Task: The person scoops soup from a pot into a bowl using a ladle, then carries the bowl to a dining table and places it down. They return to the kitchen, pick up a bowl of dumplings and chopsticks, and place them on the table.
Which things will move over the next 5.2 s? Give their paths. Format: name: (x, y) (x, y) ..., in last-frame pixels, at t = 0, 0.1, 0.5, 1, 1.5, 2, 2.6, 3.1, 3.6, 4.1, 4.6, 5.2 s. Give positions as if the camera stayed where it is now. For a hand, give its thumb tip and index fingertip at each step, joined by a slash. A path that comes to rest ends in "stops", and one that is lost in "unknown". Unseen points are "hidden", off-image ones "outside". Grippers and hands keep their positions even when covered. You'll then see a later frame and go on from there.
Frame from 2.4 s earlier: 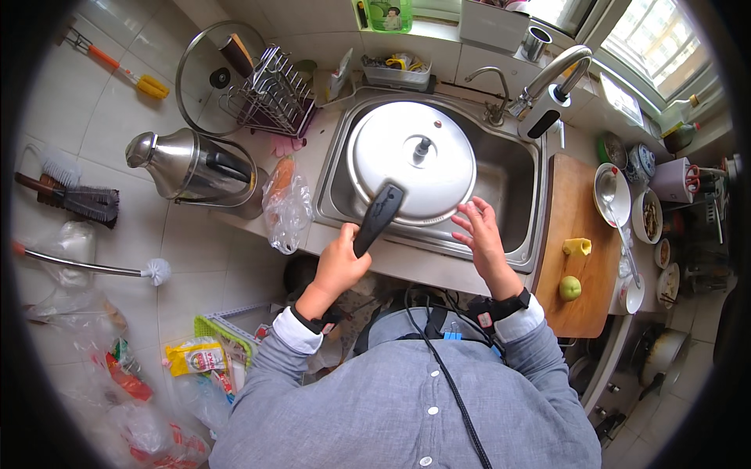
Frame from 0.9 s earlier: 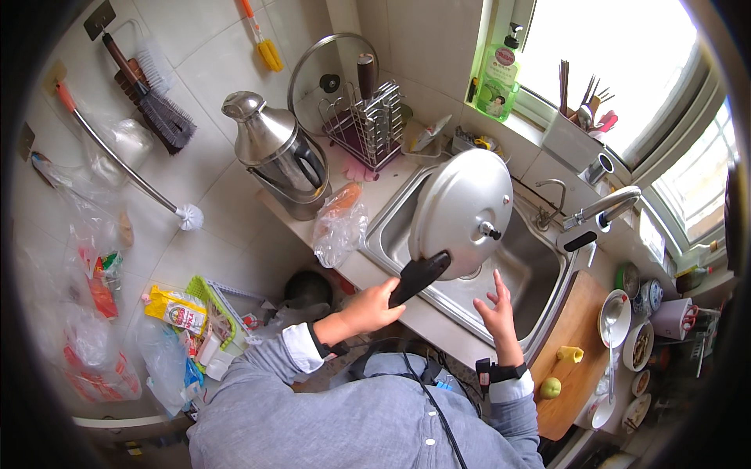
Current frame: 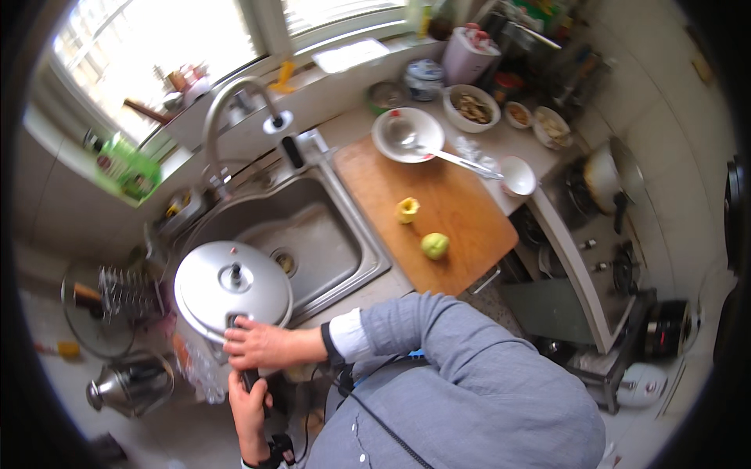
silver pressure cooker lid with black handle: (233, 293) (241, 291) (239, 297) (274, 277) (328, 260) (497, 174) (553, 165) (528, 162) (522, 159) (515, 159) (508, 156) (520, 157)
white bowl with red rim: (516, 177) (516, 177) (516, 177) (516, 177) (516, 177) (504, 174) (549, 234) (565, 273) (568, 270) (570, 274) (566, 274) (566, 253)
left hand: (262, 381)/(248, 364) (264, 380)/(248, 363) (270, 387)/(250, 367) (282, 383)/(265, 367) (309, 384)/(293, 371) (443, 341)/(441, 320) (504, 253)/(511, 228) (482, 223)/(489, 207) (477, 213)/(484, 201) (471, 208)/(476, 197) (468, 213)/(468, 197) (516, 217)/(498, 199)
right hand: (248, 363)/(239, 359) (248, 363)/(244, 361) (288, 352)/(280, 330) (392, 324)/(397, 316) (477, 254)/(478, 251) (509, 185)/(504, 188) (549, 253)/(544, 246) (564, 293)/(562, 287) (568, 290)/(565, 284) (569, 294)/(567, 286) (567, 294)/(566, 284) (574, 270)/(567, 257)

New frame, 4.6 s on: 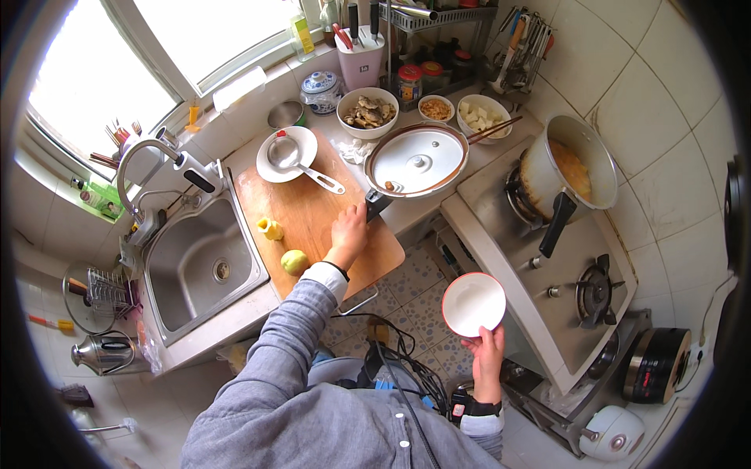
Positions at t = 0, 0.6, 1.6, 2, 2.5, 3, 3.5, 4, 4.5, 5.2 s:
white bowl with red rim: (473, 305) (438, 284) (175, 255) (165, 263) (167, 276) (176, 290) (177, 297) (172, 261) (159, 313) (172, 270)
steel ladle: (305, 169) (305, 169) (305, 169) (305, 169) (305, 169) (305, 169) (295, 158) (303, 147) (196, 242) (261, 222)
left hand: (364, 228)/(362, 211) (391, 235)/(376, 214) (186, 277)/(165, 247) (174, 277)/(151, 257) (164, 283)/(146, 279) (173, 303)/(164, 297) (176, 315)/(174, 309) (164, 283)/(174, 268) (161, 333)/(168, 324) (164, 296)/(176, 274)
right hand: (482, 328)/(488, 314) (464, 304)/(465, 285) (389, 343)/(390, 330) (458, 341)/(470, 317) (464, 308)/(470, 309) (347, 189)/(352, 176) (330, 175)/(334, 182) (351, 176)/(356, 176) (260, 266)/(253, 257) (350, 272)/(342, 267)

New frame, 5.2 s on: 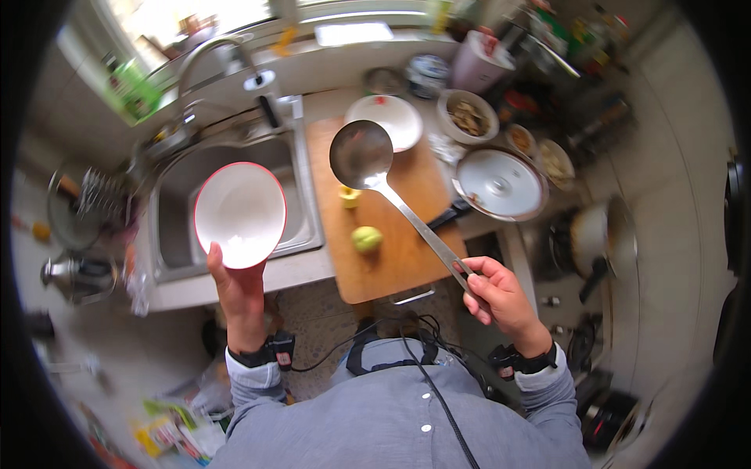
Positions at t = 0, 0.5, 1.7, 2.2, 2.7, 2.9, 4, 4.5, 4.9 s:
white bowl with red rim: (241, 215) (494, 215) (580, 209) (573, 208) (587, 204) (596, 198) (624, 198) (620, 223) (633, 236)
steel ladle: (393, 197) (658, 265) (632, 232) (621, 248) (622, 244) (624, 247) (641, 267) (660, 263) (662, 261)
left hand: (210, 244)/(225, 216) (469, 212)/(471, 186) (581, 194)/(565, 188) (573, 191)/(558, 187) (589, 184)/(575, 182) (598, 177)/(585, 179) (630, 205)/(617, 173) (631, 223)/(615, 206) (634, 218)/(628, 230)
right hand: (471, 276)/(456, 268) (640, 336)/(642, 325) (624, 271)/(625, 260) (626, 272)/(618, 268) (627, 272)/(620, 268) (630, 278)/(624, 273) (652, 307)/(643, 300) (673, 310)/(664, 302) (664, 313)/(658, 304)

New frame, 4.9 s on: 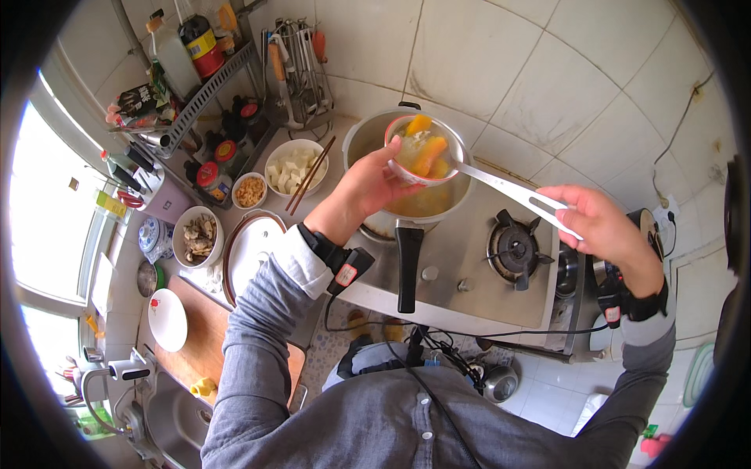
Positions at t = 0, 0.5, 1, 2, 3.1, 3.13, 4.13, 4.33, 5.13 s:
white bowl with red rim: (422, 151) (425, 154) (360, 152) (306, 168) (327, 151) (328, 151) (362, 148) (377, 151) (390, 154)
steel ladle: (473, 172) (494, 129) (475, 140) (414, 176) (434, 183) (435, 183) (490, 134) (474, 125) (463, 149)
left hand: (396, 138)/(412, 149) (390, 144)/(409, 154) (316, 154)/(343, 151) (263, 179)/(288, 168) (286, 160)/(309, 152) (288, 158)/(311, 151) (329, 146)/(344, 149) (342, 144)/(359, 149) (349, 150)/(369, 152)
right hand: (558, 215)/(539, 201) (578, 245)/(569, 200) (555, 205)/(541, 184) (452, 187)/(447, 178) (504, 172)/(495, 169) (508, 173)/(499, 169) (623, 105)/(606, 102) (612, 94)/(594, 91) (566, 259)/(563, 249)

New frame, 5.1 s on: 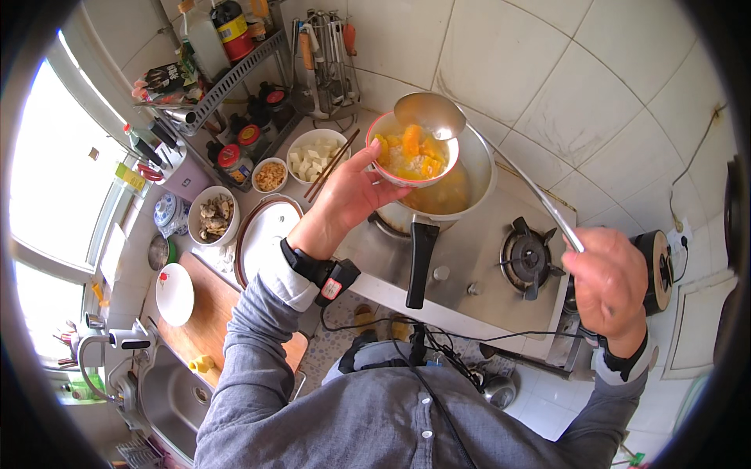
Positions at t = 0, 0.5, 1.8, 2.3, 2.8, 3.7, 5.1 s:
white bowl with red rim: (412, 149) (406, 154) (299, 298) (362, 379) (488, 468) outside hidden
steel ladle: (481, 138) (500, 145) (450, 214) (454, 303) hidden hidden hidden
left hand: (372, 142)/(392, 146) (365, 147)/(385, 152) (258, 332)/(273, 297) (313, 395)/(336, 359) outside/(486, 448) outside unknown
right hand: (577, 266)/(574, 254) (618, 241)/(614, 223) (459, 252)/(442, 235) (486, 389)/(497, 374) outside outside unknown

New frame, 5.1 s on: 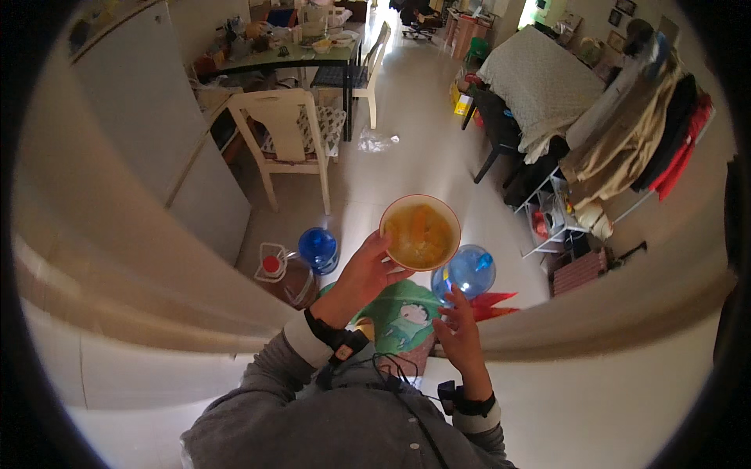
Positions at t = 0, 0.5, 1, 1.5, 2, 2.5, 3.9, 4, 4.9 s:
white bowl with red rim: (420, 232) (417, 87) (385, 44) (355, 32) (342, 37) (338, 42) (333, 45) stops
small bowl of yellow food pieces: (322, 46) (322, 46) (322, 46) (322, 46) (322, 46) (322, 46) (301, 49) (299, 48) (299, 41)
left hand: (386, 231)/(399, 227) (388, 114)/(396, 121) (366, 65)/(370, 73) (343, 48)/(347, 55) (333, 54)/(333, 59) (326, 60)/(329, 65) (299, 64)/(299, 67) (297, 63)/(298, 66) (329, 67)/(324, 71)
right hand: (434, 323)/(455, 286) (426, 152)/(442, 130) (391, 85)/(396, 70) (361, 64)/(366, 54) (348, 64)/(351, 55) (346, 66)/(347, 59) (342, 68)/(342, 62) stops

